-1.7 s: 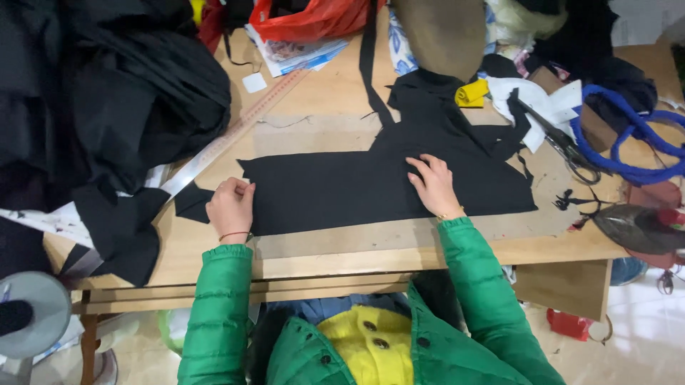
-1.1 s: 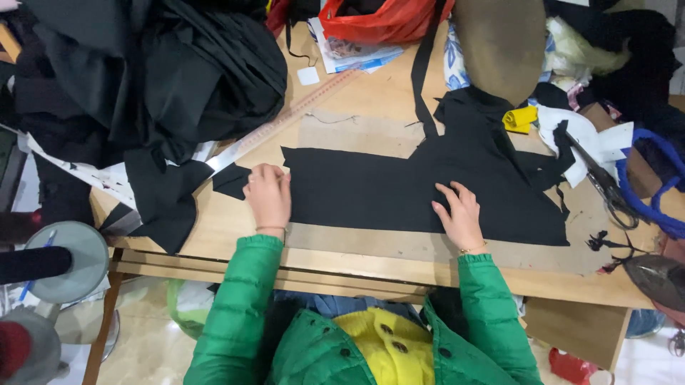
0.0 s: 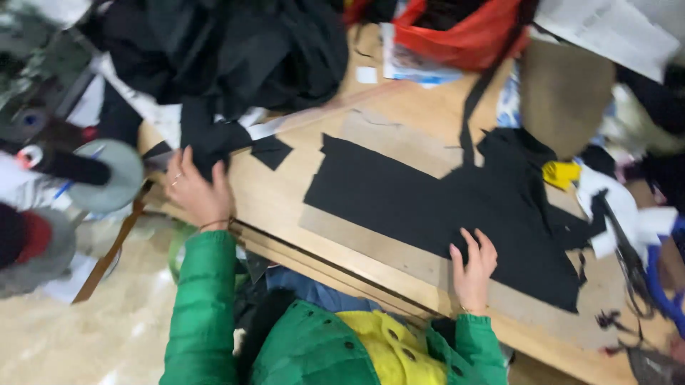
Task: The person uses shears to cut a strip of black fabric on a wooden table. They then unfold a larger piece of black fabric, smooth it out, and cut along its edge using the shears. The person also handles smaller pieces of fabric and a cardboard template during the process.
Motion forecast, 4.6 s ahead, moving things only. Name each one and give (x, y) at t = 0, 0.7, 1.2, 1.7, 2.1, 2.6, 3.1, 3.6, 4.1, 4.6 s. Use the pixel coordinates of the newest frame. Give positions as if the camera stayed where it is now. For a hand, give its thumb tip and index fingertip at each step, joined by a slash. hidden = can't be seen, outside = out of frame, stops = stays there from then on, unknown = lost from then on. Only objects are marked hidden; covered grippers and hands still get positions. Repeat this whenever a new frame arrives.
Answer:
small black fabric strip: (197, 121) (197, 121) (197, 121) (194, 120) (196, 113) (173, 102) (374, 227) (464, 297) (510, 313) (518, 307)
ragged black fabric scrap: (214, 150) (195, 171) (198, 168) (207, 172) (214, 152) stops
left hand: (223, 163)/(191, 146) (145, 162)/(157, 153) (194, 144)/(198, 143) (214, 134)/(202, 143) (197, 118)/(197, 121) (193, 96)/(153, 68) (364, 211)/(368, 190) (448, 301)/(456, 284) (478, 296)/(472, 299) (478, 289)/(470, 288)
right hand: (453, 248)/(462, 231) (419, 234)/(421, 218) (402, 227)/(402, 211) (397, 224)/(397, 208) (400, 225)/(400, 210) (400, 224)/(400, 208) (397, 245)/(403, 212) (477, 287)/(473, 271) (532, 323)/(528, 316) (548, 320)/(547, 316)

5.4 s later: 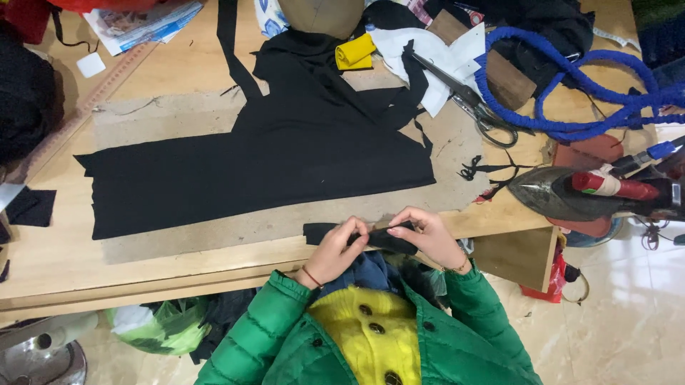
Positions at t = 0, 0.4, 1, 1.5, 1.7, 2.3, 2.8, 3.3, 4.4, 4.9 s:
small black fabric strip: (364, 236) (373, 241) (367, 232) (369, 234) (369, 234) (378, 246) (375, 250) (373, 170) (367, 190) (372, 189)
left hand: (370, 237)/(368, 235) (354, 248)/(351, 247) (294, 203)/(299, 195) (295, 204)/(299, 198) (299, 209)/(301, 194) (380, 250)/(382, 249) (350, 262)/(346, 264) (319, 176)/(320, 173) (309, 206)/(309, 199) (324, 200)/(316, 198)
right hand: (392, 228)/(389, 221) (394, 220)/(390, 214) (392, 222)/(389, 214) (393, 223)/(390, 215) (393, 222)/(390, 214) (378, 237)/(376, 235) (406, 227)/(398, 222) (428, 161)/(425, 154) (425, 191)/(420, 186) (419, 197)/(420, 186)

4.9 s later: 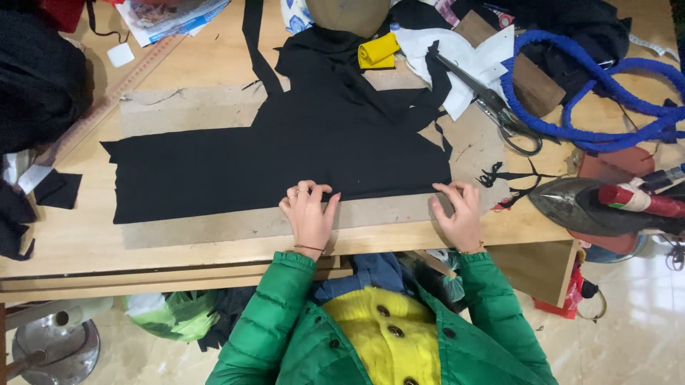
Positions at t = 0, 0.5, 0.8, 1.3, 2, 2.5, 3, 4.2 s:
left hand: (336, 196)/(328, 194) (328, 186)/(320, 180) (332, 179)/(325, 174) (331, 174)/(326, 174) (349, 200)/(350, 195) (349, 197)/(350, 195) (351, 200)/(353, 196) (342, 212)/(336, 193)
right hand: (433, 199)/(434, 188) (434, 198)/(438, 185) (435, 198)/(439, 186) (436, 198)/(439, 187) (445, 192)/(449, 183) (441, 189)/(438, 184) stops

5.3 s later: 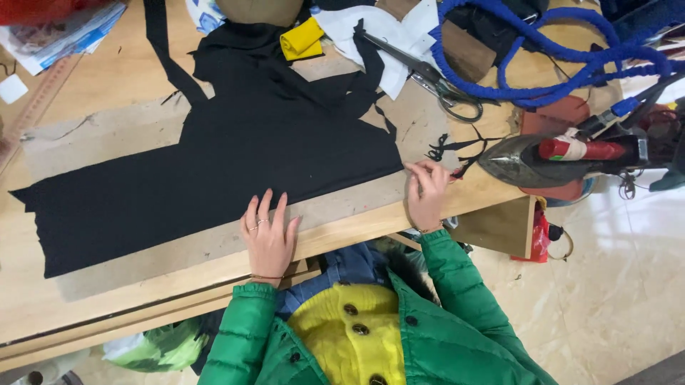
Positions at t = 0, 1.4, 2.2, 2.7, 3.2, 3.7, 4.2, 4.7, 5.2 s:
large tailor's shears: (431, 78) (428, 72) (429, 76) (435, 106) (350, 249) (302, 275) (303, 260) (301, 255) (298, 253)
left hand: (299, 216)/(286, 196) (284, 235)/(280, 227) (286, 235)/(273, 218) (286, 236)/(272, 217) (274, 242)/(272, 218) (267, 246)/(266, 223) (266, 242)/(263, 214) stops
right hand: (414, 174)/(406, 164) (455, 96)/(455, 75) (457, 112)/(468, 86) (452, 148)/(467, 129) (366, 287)/(359, 284) (318, 300)/(307, 280) (311, 267)/(300, 258) (309, 259)/(298, 268) (298, 254)/(296, 261)

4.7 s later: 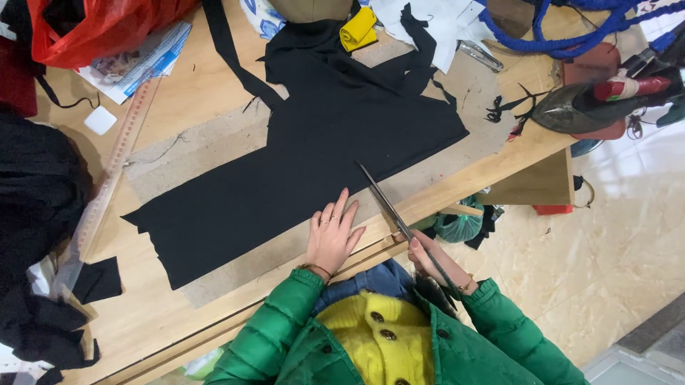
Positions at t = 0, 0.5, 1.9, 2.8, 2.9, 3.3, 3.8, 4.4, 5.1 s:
large tailor's shears: (407, 232) (405, 231) (491, 186) (492, 185) (491, 185) (493, 186) (501, 191) (489, 192) (492, 181)
left hand: (365, 227)/(357, 203) (364, 228)/(357, 203) (436, 190)/(429, 167) (437, 182)/(431, 161) (437, 182)/(429, 162) (437, 182)/(431, 162) (457, 169)/(458, 145) (456, 163)/(457, 144) (455, 164)/(455, 145)
right hand: (414, 235)/(398, 247) (404, 231)/(396, 240) (503, 188)/(475, 199) (501, 186)/(477, 196) (502, 186)/(479, 197) (502, 192)/(482, 195) (523, 194)/(487, 210) (500, 199)/(478, 205) (500, 185)/(479, 195)

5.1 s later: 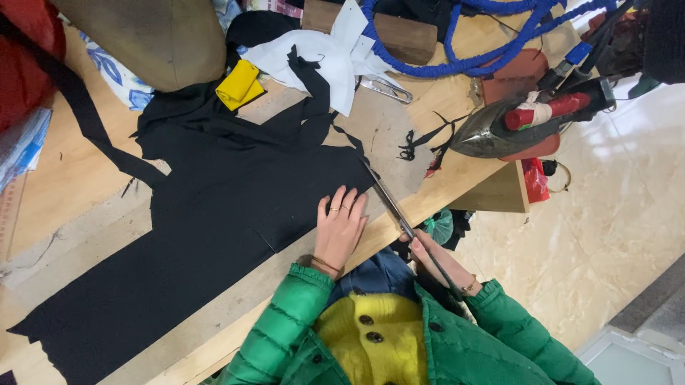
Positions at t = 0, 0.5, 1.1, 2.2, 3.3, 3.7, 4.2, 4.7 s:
large tailor's shears: (409, 230) (409, 230) (405, 226) (447, 177) (439, 116) (436, 114) (427, 117) (430, 117)
left hand: (367, 216)/(364, 196) (365, 218)/(363, 197) (358, 226)/(355, 208) (364, 245)/(352, 226) (383, 224)/(371, 201) (385, 219)/(373, 195) stops
right hand: (413, 238)/(400, 243) (406, 237)/(402, 241) (402, 232)/(398, 235) (458, 188)/(436, 173) (451, 121)/(426, 121) (447, 122)/(417, 121) (436, 123)/(409, 121) (436, 131)/(409, 122)

